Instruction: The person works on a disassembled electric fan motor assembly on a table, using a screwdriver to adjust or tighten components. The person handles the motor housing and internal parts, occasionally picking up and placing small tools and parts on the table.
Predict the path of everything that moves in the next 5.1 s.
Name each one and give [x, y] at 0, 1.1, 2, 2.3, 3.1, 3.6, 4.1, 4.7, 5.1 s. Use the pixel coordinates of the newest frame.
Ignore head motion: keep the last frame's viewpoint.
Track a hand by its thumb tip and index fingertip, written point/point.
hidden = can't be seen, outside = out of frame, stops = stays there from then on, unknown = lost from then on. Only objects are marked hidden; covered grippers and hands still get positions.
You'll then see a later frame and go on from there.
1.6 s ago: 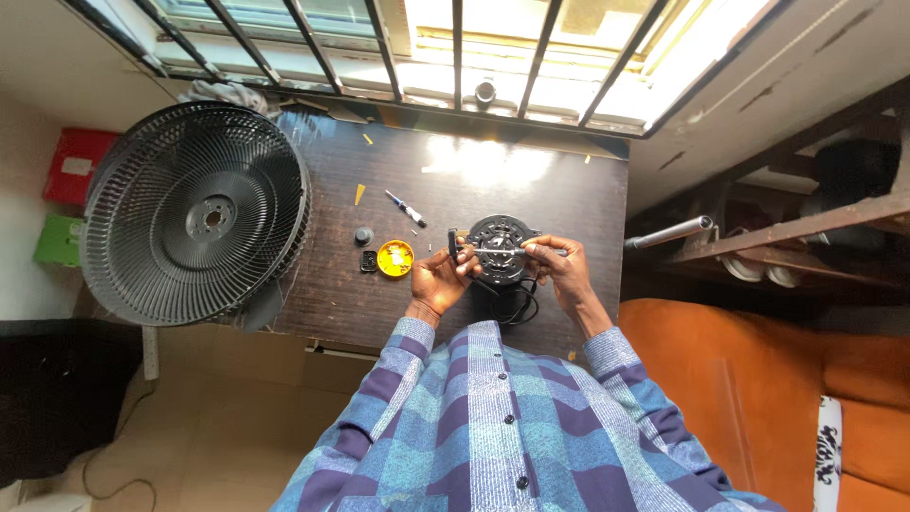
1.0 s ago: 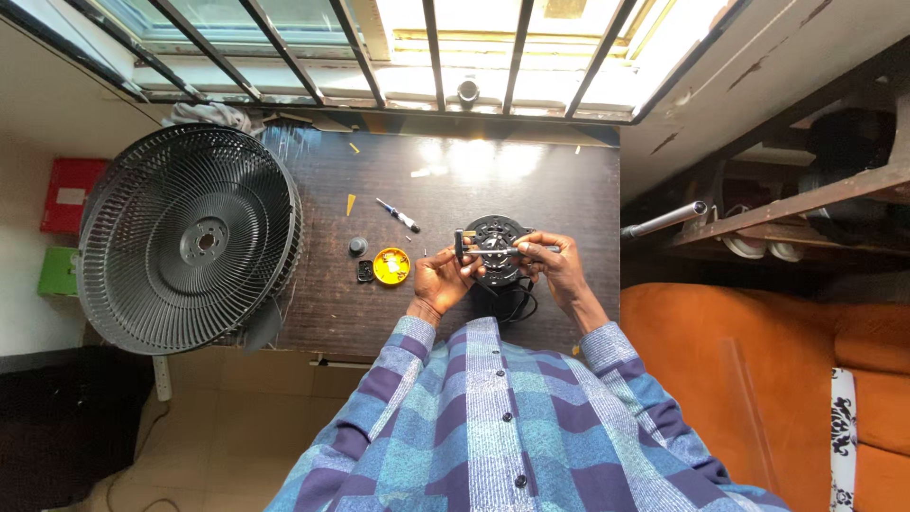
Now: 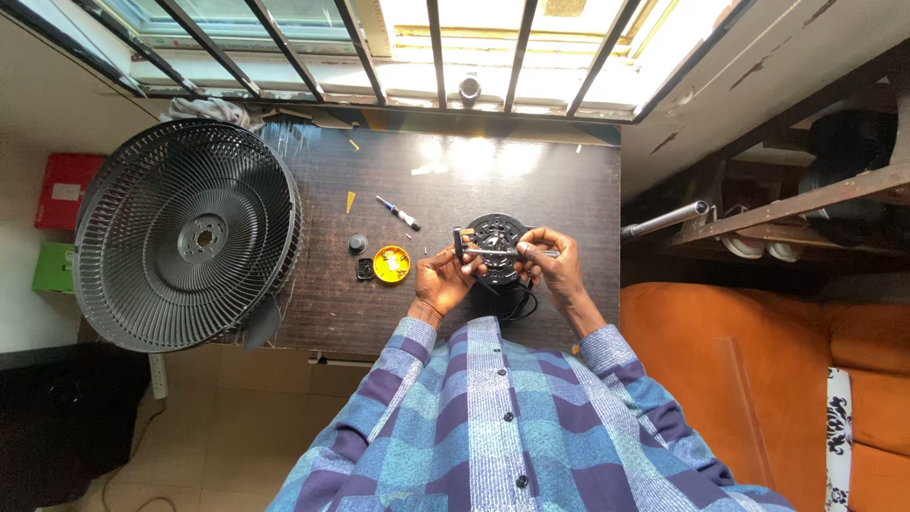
black electric plug with cord: [462, 246] [476, 252] [475, 247] [478, 246] [480, 238] stops
left hand: [450, 248]/[472, 238] [467, 255]/[478, 252] [470, 255]/[480, 251] [474, 255]/[484, 248] [486, 251]/[481, 233] [463, 264]/[461, 239] [402, 246]/[395, 240] [406, 241]/[402, 245] [406, 231]/[402, 235]
right hand: [520, 245]/[519, 244] [534, 234]/[526, 239] [533, 242]/[530, 222] [536, 234]/[533, 234] [495, 239]/[492, 243] [483, 240]/[486, 247] [481, 247]/[483, 251] [485, 248]/[488, 250] [486, 247]/[493, 252]

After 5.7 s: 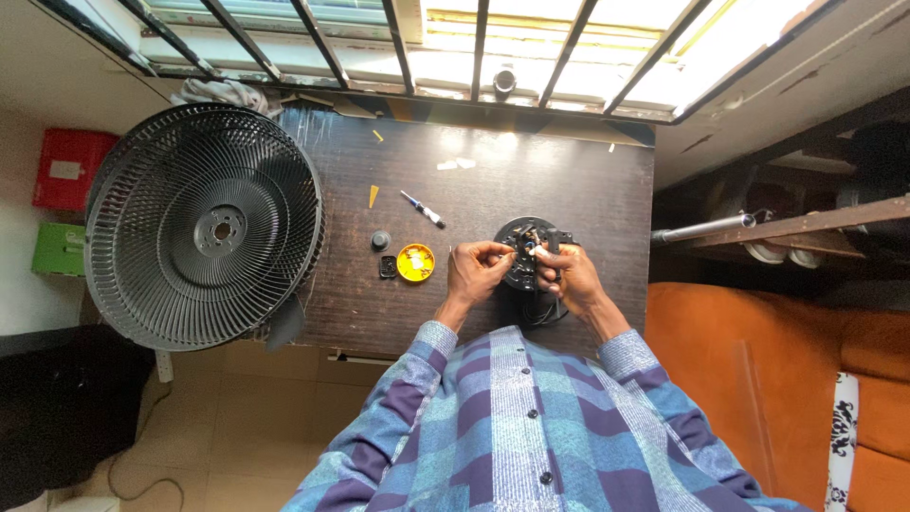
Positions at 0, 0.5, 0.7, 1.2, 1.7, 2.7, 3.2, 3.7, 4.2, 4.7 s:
left hand: [511, 255]/[509, 251] [517, 256]/[518, 254] stops

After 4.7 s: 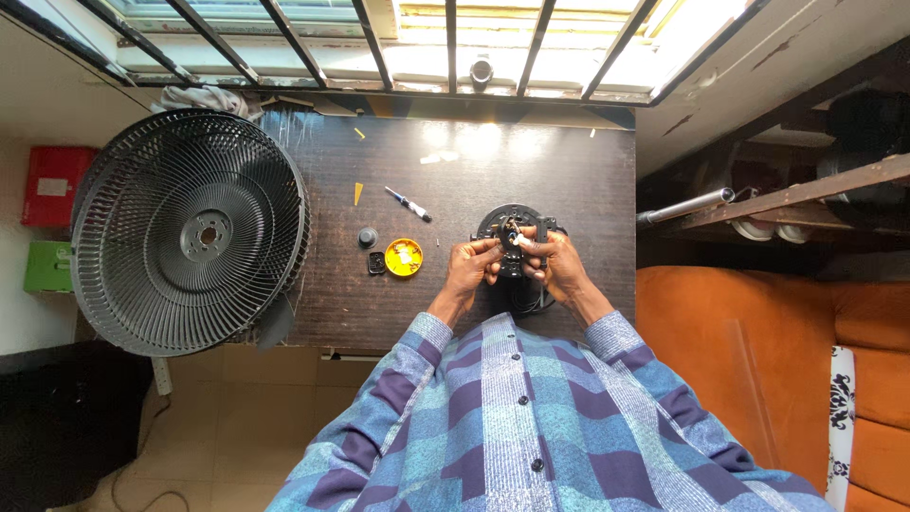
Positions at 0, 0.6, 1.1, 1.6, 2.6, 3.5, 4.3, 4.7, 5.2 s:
black-handled screwdriver: [542, 239] [546, 236] [542, 238] [538, 239] [540, 241] [516, 259] [550, 233] [535, 236] [520, 240]
black electric plug with cord: [512, 236] [511, 235] [512, 237] [511, 234] [509, 234] [504, 235] [494, 234] stops
left hand: [503, 245]/[509, 247] [502, 246]/[507, 244] [503, 241]/[507, 246] [505, 245]/[506, 242] [504, 244]/[506, 238] [493, 228]/[500, 232] [487, 232]/[495, 229] stops
right hand: [522, 238]/[512, 235] [520, 239]/[517, 233] [514, 240]/[516, 241] [518, 237]/[516, 243] [513, 242]/[514, 241] [510, 259]/[502, 235] [585, 212]/[551, 215] [556, 214]/[522, 224] [532, 220]/[502, 238]

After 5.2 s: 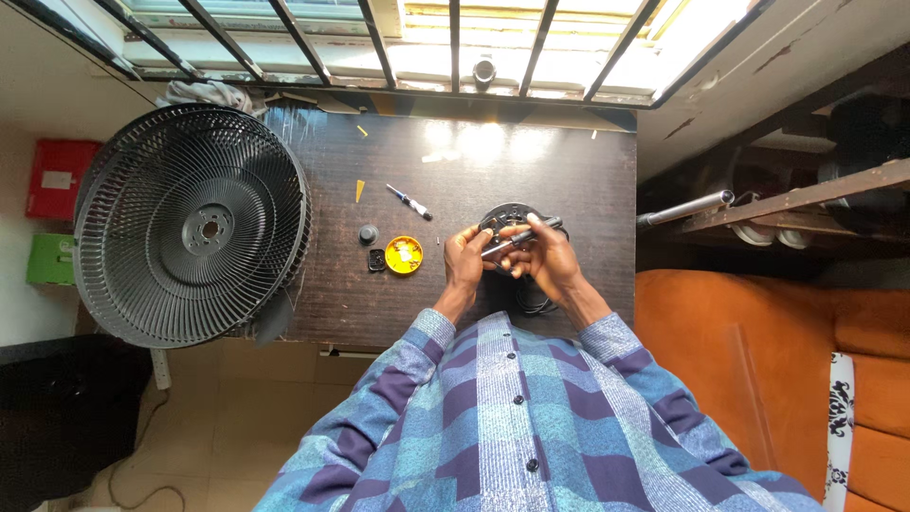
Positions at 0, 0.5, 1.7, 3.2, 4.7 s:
black-handled screwdriver: [522, 238] [563, 219] [557, 224] [533, 240] [421, 227]
black electric plug with cord: [492, 233] [497, 232] [499, 232] [480, 260] [404, 285]
left hand: [488, 230]/[497, 229] [493, 229]/[498, 226] [499, 233]/[498, 225] [479, 260]/[480, 253] [404, 293]/[407, 276]
right hand: [534, 217]/[504, 236] [559, 215]/[549, 217] [554, 220]/[559, 216] [531, 235]/[533, 212] [412, 202]/[413, 201]

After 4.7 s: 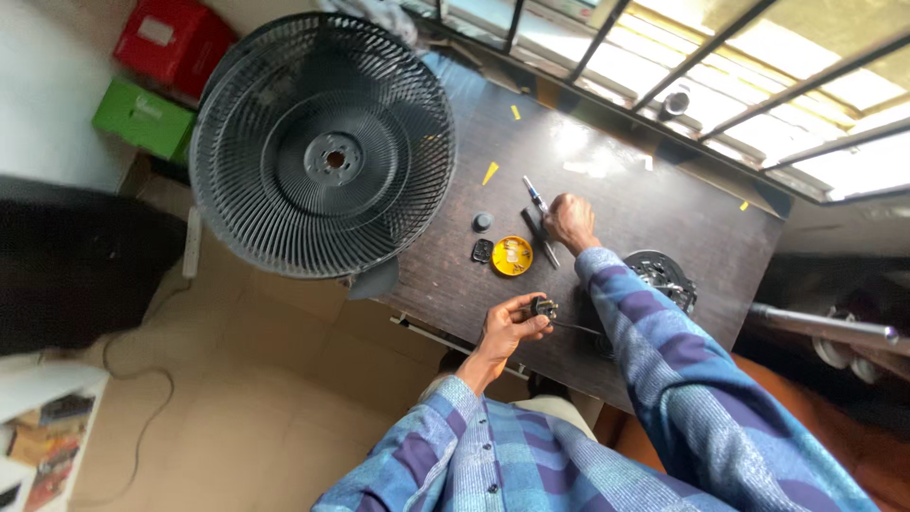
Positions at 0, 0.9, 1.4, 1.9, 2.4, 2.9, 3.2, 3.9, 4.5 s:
black electric plug with cord: [543, 309] [773, 389] [805, 395] [796, 378] [791, 371] [786, 367] [781, 371] [780, 369] [787, 376]
blue and clear tester screwdriver: [542, 208] [843, 392] [858, 392] [852, 383] [847, 374] [840, 367] [832, 365] [831, 369] [839, 375]
left hand: [545, 320]/[545, 299] [789, 412]/[777, 369] [819, 417]/[808, 381] [771, 384]/[764, 378] [773, 375]/[763, 371] [766, 368]/[757, 367] [760, 367]/[754, 368] [763, 369]/[758, 368] [764, 368]/[762, 364]
right hand: [551, 213]/[551, 211] [834, 406]/[807, 405] [805, 392]/[818, 399] [814, 377]/[813, 380] [800, 375]/[810, 376] [791, 369]/[802, 373] [784, 368]/[802, 376] [783, 367]/[780, 370] [794, 378]/[806, 384]

